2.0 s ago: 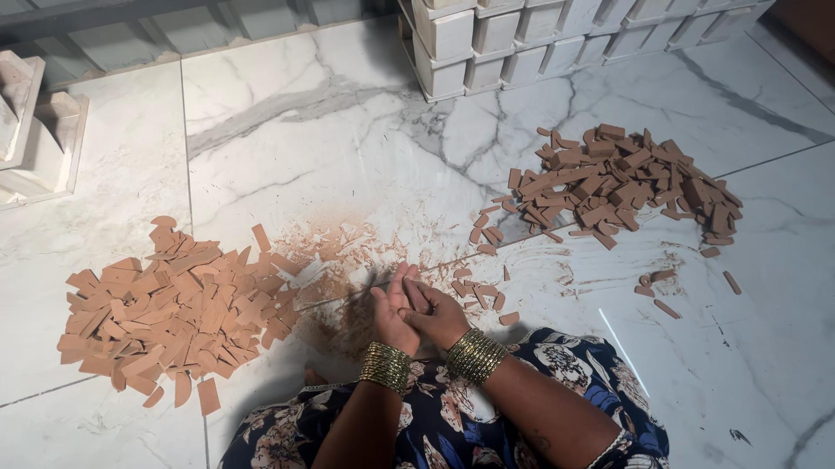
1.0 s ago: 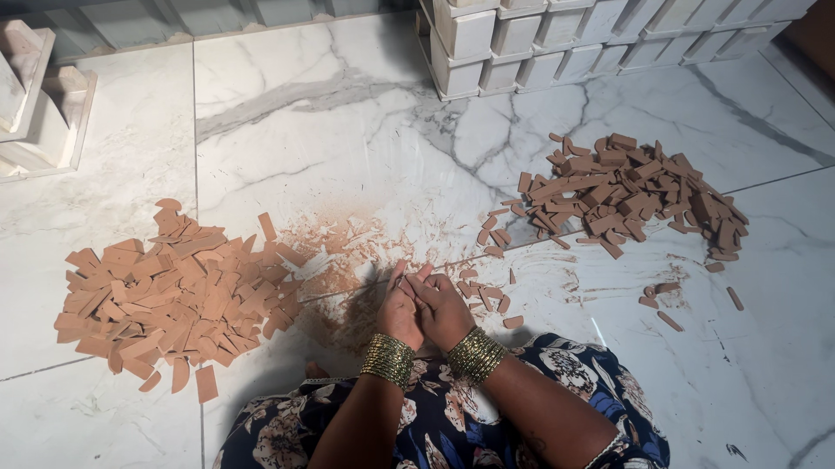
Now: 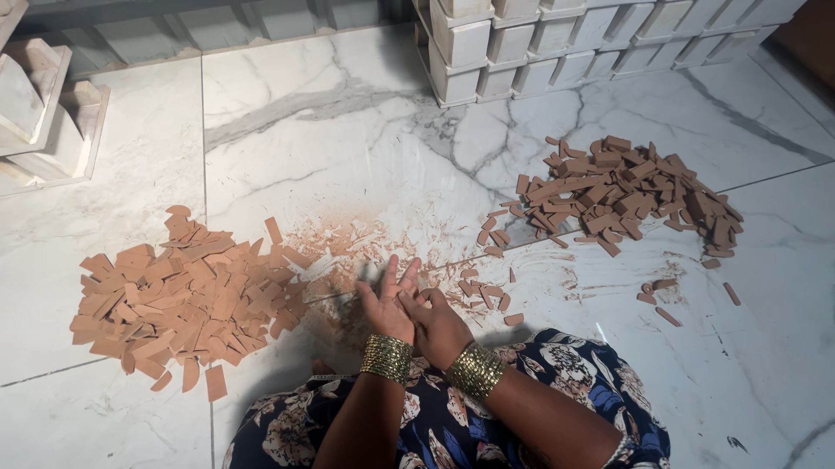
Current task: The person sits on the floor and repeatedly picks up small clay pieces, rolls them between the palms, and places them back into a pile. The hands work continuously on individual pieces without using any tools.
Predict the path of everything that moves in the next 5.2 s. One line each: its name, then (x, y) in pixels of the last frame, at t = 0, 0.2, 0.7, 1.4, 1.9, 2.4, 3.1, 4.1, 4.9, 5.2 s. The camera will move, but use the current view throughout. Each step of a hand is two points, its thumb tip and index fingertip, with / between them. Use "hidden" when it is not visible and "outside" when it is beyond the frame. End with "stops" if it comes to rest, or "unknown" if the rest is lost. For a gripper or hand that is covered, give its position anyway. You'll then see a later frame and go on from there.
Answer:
small brown clay pieces: (403, 298) (404, 296) (396, 296) (374, 272) (315, 248) hidden hidden hidden hidden hidden
small brown clay pieces: hidden hidden hidden hidden hidden hidden hidden (415, 300) (394, 313) (401, 293)
left hand: (356, 284)/(398, 258) (353, 281)/(399, 253) (345, 273)/(392, 237) (322, 256)/(333, 252) (257, 280)/(274, 276) (325, 267)/(317, 259) (416, 291)/(413, 282) (387, 281)/(407, 263) (363, 282)/(388, 272) (382, 279)/(407, 274)
right hand: (416, 320)/(399, 291) (417, 322)/(402, 292) (408, 322)/(393, 294) (388, 302)/(383, 262) (321, 274)/(321, 239) (490, 311)/(499, 294) (483, 285)/(494, 282) (424, 298)/(412, 284) (407, 333)/(391, 310) (415, 306)/(399, 282)

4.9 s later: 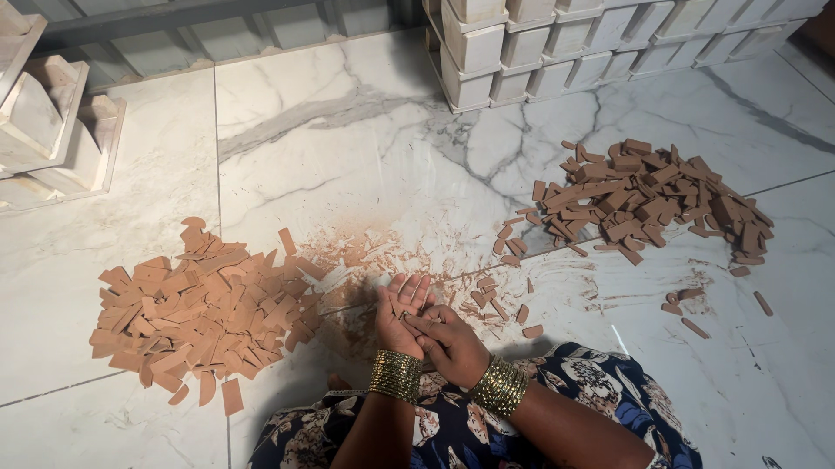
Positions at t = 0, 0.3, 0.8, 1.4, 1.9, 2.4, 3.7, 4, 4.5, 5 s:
small brown clay pieces: (410, 322) (417, 302) (413, 314) (416, 307) (418, 305) (410, 320) (413, 315) (406, 325) (415, 308) (423, 305)
left hand: (378, 290)/(403, 280) (397, 287)/(422, 282) (366, 296)/(405, 284) (377, 297)/(420, 276) (377, 298)/(412, 275) (360, 300)/(397, 270) (357, 300)/(391, 271) (353, 301)/(385, 270) (394, 286)/(401, 268) (401, 289)/(417, 271)
right hand: (423, 342)/(407, 319) (431, 316)/(415, 291) (431, 333)/(415, 310) (426, 320)/(414, 302) (426, 319)/(414, 300) (421, 334)/(408, 313) (420, 332)/(409, 314) (419, 340)/(404, 321) (424, 325)/(413, 304) (423, 321)/(427, 283)

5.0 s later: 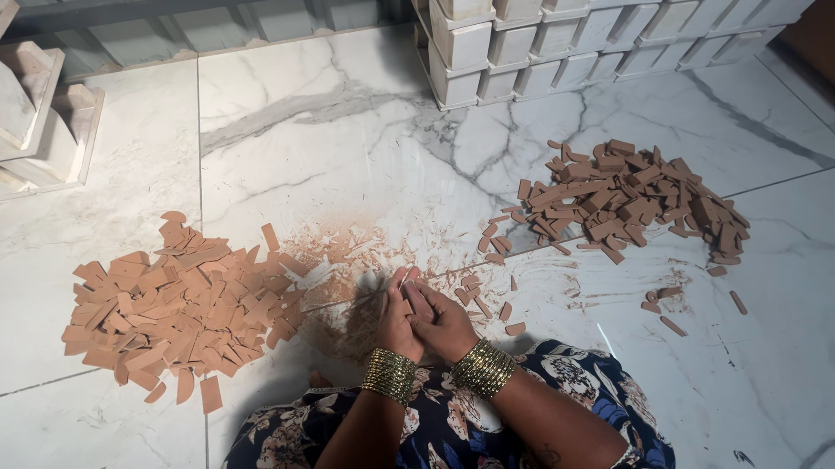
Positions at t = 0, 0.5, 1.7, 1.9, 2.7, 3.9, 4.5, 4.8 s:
left hand: (387, 286)/(403, 268) (360, 289)/(409, 269) (343, 293)/(392, 270) (349, 300)/(391, 276) (348, 290)/(385, 266) (398, 289)/(402, 309) (396, 289)/(407, 292) (397, 289)/(410, 287)
right hand: (408, 318)/(413, 281) (411, 325)/(398, 298) (406, 333)/(392, 307) (412, 330)/(400, 306) (407, 324)/(399, 297) (423, 306)/(415, 289) (416, 317)/(403, 296) (416, 317)/(405, 294)

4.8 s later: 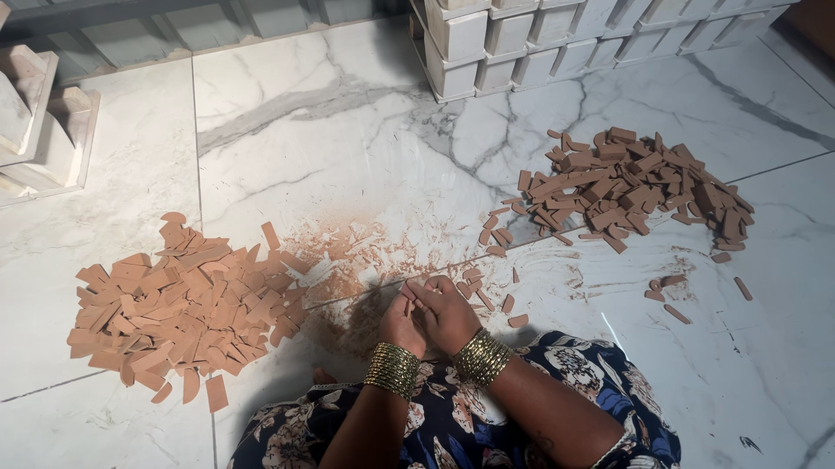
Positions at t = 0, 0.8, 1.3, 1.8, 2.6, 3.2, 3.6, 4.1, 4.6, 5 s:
small brown clay pieces: (408, 292) (405, 299) (416, 289) (407, 300) (421, 300) (320, 302) hidden hidden hidden hidden
left hand: (399, 284)/(412, 281) (388, 288)/(414, 278) (400, 286)/(420, 268) (396, 279)/(410, 262) (379, 265)/(394, 250) (243, 285)/(258, 274) (371, 275)/(359, 264) (423, 295)/(419, 283) (379, 286)/(411, 269) (381, 278)/(423, 259)
right hand: (419, 311)/(406, 289) (420, 309)/(402, 289) (426, 309)/(413, 288) (419, 315)/(402, 293) (430, 326)/(419, 291) (318, 321)/(310, 286) (488, 300)/(499, 289) (457, 287)/(459, 281) (440, 300)/(434, 283) (432, 312)/(418, 286)

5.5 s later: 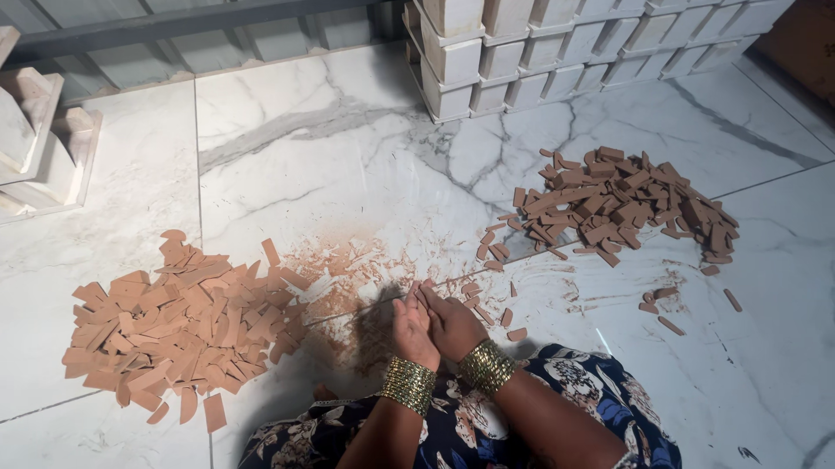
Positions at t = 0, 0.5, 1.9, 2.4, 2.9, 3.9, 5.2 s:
small brown clay pieces: (420, 296) (409, 321) (416, 320) (420, 301) (404, 320) (406, 327) (422, 300)
left hand: (385, 300)/(413, 281) (378, 305)/(406, 288) (392, 300)/(402, 287) (406, 302)/(425, 291) (386, 302)/(411, 286) (375, 302)/(403, 282) (380, 283)/(393, 283)
right hand: (428, 322)/(418, 296) (422, 336)/(408, 304) (428, 330)/(409, 302) (427, 316)/(417, 288) (415, 337)/(400, 308) (415, 339)/(400, 311) (425, 313)/(427, 282)

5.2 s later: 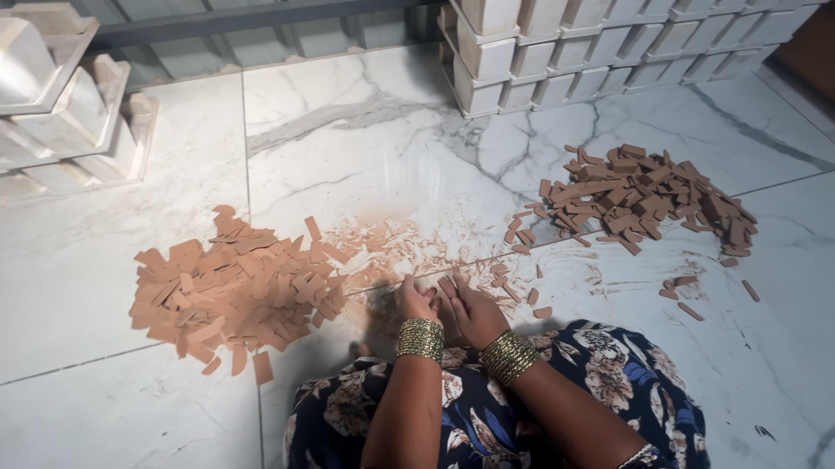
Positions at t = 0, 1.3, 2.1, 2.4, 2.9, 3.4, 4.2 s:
small brown clay pieces: hidden hidden (433, 305) (438, 300) (428, 297) (433, 296) (414, 298)
left hand: (406, 270)/(417, 271) (449, 305)/(441, 294) (397, 288)/(432, 275) (398, 289)/(433, 268) (408, 283)/(435, 266) (388, 283)/(424, 262) (383, 284)/(412, 264)
right hand: (449, 298)/(452, 270) (500, 311)/(502, 294) (446, 311)/(446, 276) (459, 306)/(447, 271) (441, 311)/(425, 288) (441, 311)/(427, 288) (436, 323)/(421, 298)

